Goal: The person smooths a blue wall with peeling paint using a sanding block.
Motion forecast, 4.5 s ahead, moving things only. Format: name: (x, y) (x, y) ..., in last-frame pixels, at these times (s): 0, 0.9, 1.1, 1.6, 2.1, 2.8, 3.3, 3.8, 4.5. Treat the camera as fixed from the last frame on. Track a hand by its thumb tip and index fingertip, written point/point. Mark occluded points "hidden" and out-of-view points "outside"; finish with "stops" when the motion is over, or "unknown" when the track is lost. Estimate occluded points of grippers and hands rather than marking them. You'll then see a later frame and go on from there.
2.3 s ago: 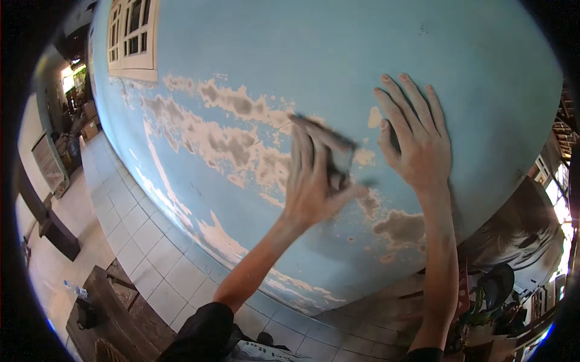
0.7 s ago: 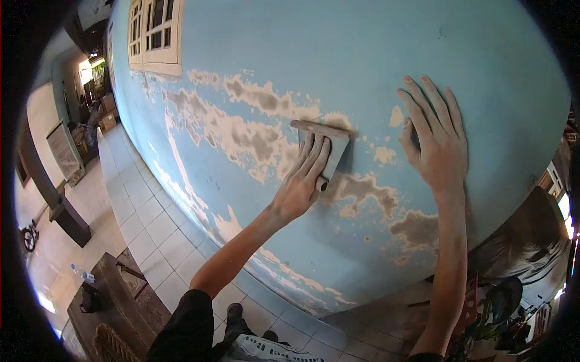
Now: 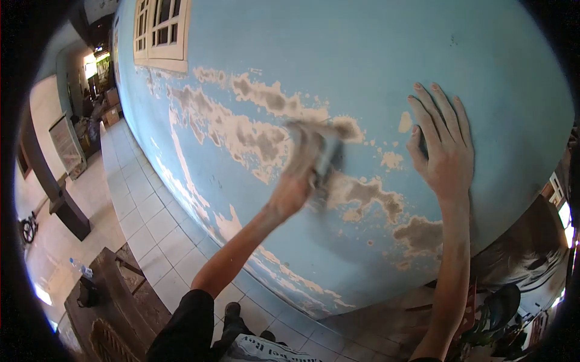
gray sanding block: (317, 148) (320, 126) (321, 124) (299, 101) (382, 173) (280, 73) (288, 95) (287, 114) (295, 132)
left hand: (317, 170)/(321, 140) (326, 158)/(324, 120) (319, 151)/(323, 114) (316, 143)/(314, 104) (365, 195)/(384, 163) (301, 99)/(285, 78) (303, 127)/(286, 92) (305, 132)/(287, 104) (310, 154)/(300, 124)
right hand: (421, 126)/(412, 100) (419, 128)/(410, 100) (419, 129)/(411, 102) (433, 132)/(422, 106) (443, 124)/(437, 97) (449, 123)/(439, 96) unknown

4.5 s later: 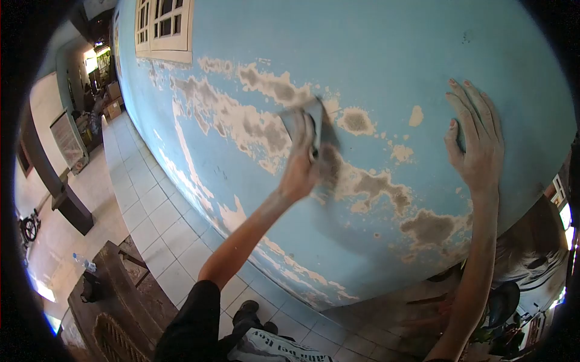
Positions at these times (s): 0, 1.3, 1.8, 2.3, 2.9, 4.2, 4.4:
gray sanding block: (304, 123) (241, 84) (238, 91) (248, 97) (237, 93) (206, 69) (229, 84)
left hand: (319, 146)/(310, 115) (259, 96)/(251, 87) (255, 104)/(238, 90) (264, 111)/(246, 91) (252, 109)/(239, 89) (225, 87)/(214, 64) (234, 103)/(231, 75)
right hand: (461, 118)/(450, 94) (458, 119)/(450, 94) (462, 118)/(451, 93) (417, 117)/(405, 92) (297, 95)/(288, 73) (306, 91)/(292, 72) (306, 90)/(291, 72)

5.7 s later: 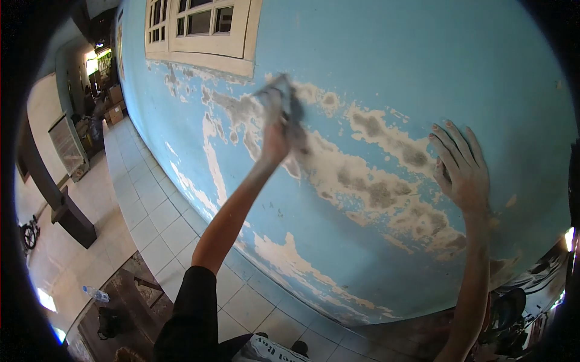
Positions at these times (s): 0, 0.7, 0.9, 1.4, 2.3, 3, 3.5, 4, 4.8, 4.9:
gray sanding block: (276, 99) (280, 99) (250, 81) (281, 95) (313, 132) (347, 88) (359, 120) (310, 108) (335, 134) (334, 134)
left hand: (289, 120)/(275, 94) (285, 113)/(273, 91) (267, 97)/(259, 83) (290, 117)/(283, 89) (318, 153)/(315, 118) (360, 124)/(354, 83) (364, 146)/(369, 105) (319, 131)/(315, 102) (328, 160)/(347, 128) (328, 160)/(345, 128)

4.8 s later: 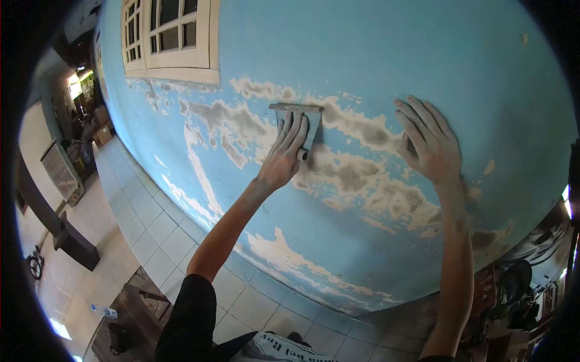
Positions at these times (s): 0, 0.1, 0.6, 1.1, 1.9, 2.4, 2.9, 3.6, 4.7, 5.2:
gray sanding block: (297, 125) (297, 125) (282, 109) (225, 81) (266, 98) (304, 132) (351, 164) (358, 178) (328, 148) (330, 152)
left hand: (296, 151)/(306, 118) (296, 151)/(305, 118) (288, 134)/(288, 99) (246, 103)/(236, 85) (288, 133)/(282, 97) (315, 150)/(308, 120) (341, 183)/(359, 157) (342, 199)/(366, 185) (265, 106)/(268, 84) (263, 107)/(267, 84)
right hand: (409, 135)/(402, 114) (405, 135)/(401, 115) (400, 136)/(402, 117) (412, 133)/(402, 114) (417, 130)/(404, 111) (418, 128)/(408, 105) (418, 130)/(410, 110) (371, 181)/(372, 148) (326, 163)/(318, 138) (328, 160)/(310, 142)

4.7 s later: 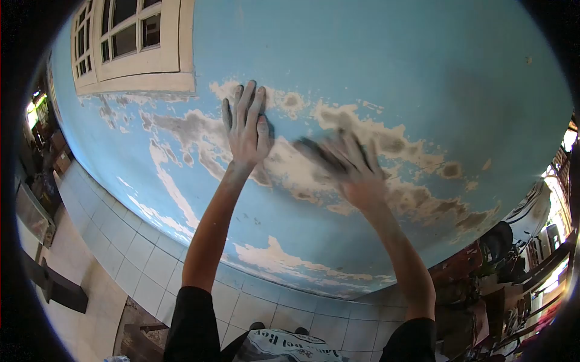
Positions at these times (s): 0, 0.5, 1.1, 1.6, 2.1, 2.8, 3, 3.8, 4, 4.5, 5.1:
gray sanding block: (333, 156) (336, 160) (336, 161) (334, 162) (331, 153) (400, 178) (458, 154) (401, 186) (446, 118) (406, 117) (393, 142)
right hand: (331, 171)/(323, 147) (332, 168)/(316, 152) (315, 169)/(303, 148) (314, 169)/(307, 147) (321, 166)/(312, 148) (370, 185)/(391, 163) (422, 149)/(448, 130) (372, 185)/(393, 164) (418, 123)/(438, 99) (381, 121)/(392, 89) (373, 164)/(379, 130)

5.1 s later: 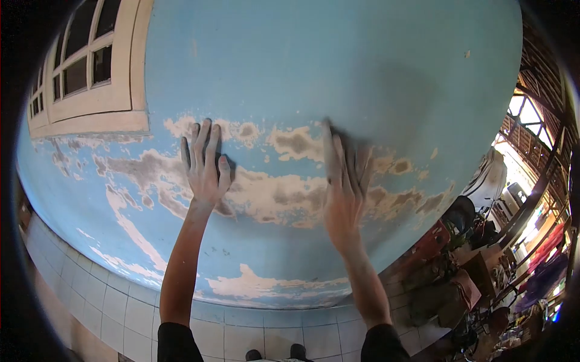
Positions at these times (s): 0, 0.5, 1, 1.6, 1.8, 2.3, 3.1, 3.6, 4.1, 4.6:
gray sanding block: (346, 154) (333, 130) (358, 145) (322, 144) (352, 141) (358, 144) (330, 147) (321, 155) (332, 145) (312, 145)
left hand: (220, 155)/(216, 126) (219, 154)/(215, 126) (206, 132)/(209, 103) (215, 137)/(221, 109) (217, 137)/(223, 110) (218, 139)/(222, 112) (216, 139)/(224, 113) (216, 139)/(223, 112) (186, 133)/(192, 105) unknown
right hand: (330, 177)/(332, 145) (325, 157)/(313, 124) (336, 159)/(332, 135) (315, 158)/(309, 134) (336, 156)/(335, 125) (333, 157)/(338, 135) (314, 164)/(313, 133) (306, 165)/(308, 141) (313, 166)/(319, 137) (293, 166)/(295, 130)

